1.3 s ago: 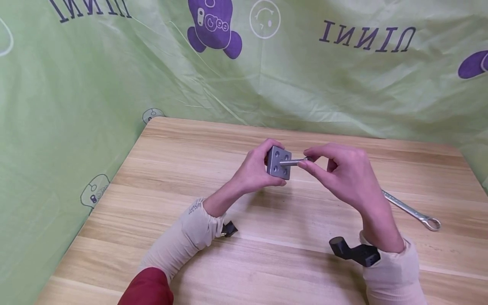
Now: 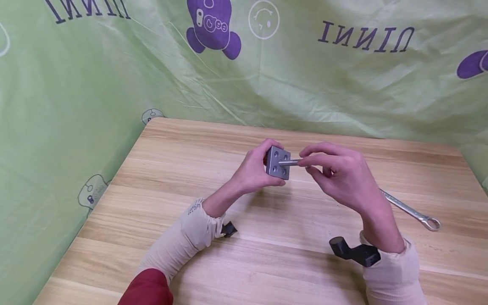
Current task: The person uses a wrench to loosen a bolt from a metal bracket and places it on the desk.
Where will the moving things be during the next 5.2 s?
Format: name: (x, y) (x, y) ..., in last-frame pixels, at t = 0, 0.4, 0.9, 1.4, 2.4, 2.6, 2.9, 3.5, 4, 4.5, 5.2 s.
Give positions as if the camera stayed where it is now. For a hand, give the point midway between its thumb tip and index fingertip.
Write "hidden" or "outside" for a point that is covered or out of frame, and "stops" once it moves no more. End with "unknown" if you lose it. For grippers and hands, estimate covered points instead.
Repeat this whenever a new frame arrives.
silver hex bolt: (295, 163) (295, 161) (296, 162) (296, 161) (296, 162) (296, 163) (296, 162) (296, 161) (298, 159) (304, 158) (296, 163)
right hand: (306, 168) (305, 163) (306, 168) (306, 163) (307, 163) (307, 163) (305, 165) (305, 162) (308, 162) (315, 161) (306, 166)

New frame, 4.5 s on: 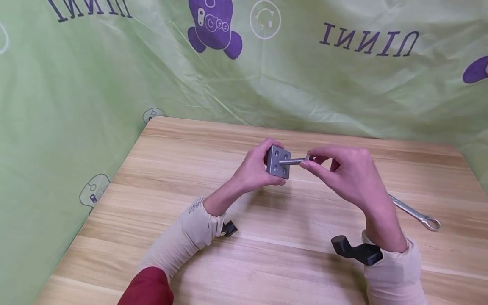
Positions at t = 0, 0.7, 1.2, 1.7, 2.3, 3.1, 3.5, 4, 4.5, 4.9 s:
right hand: (308, 165) (298, 169) (299, 169) stops

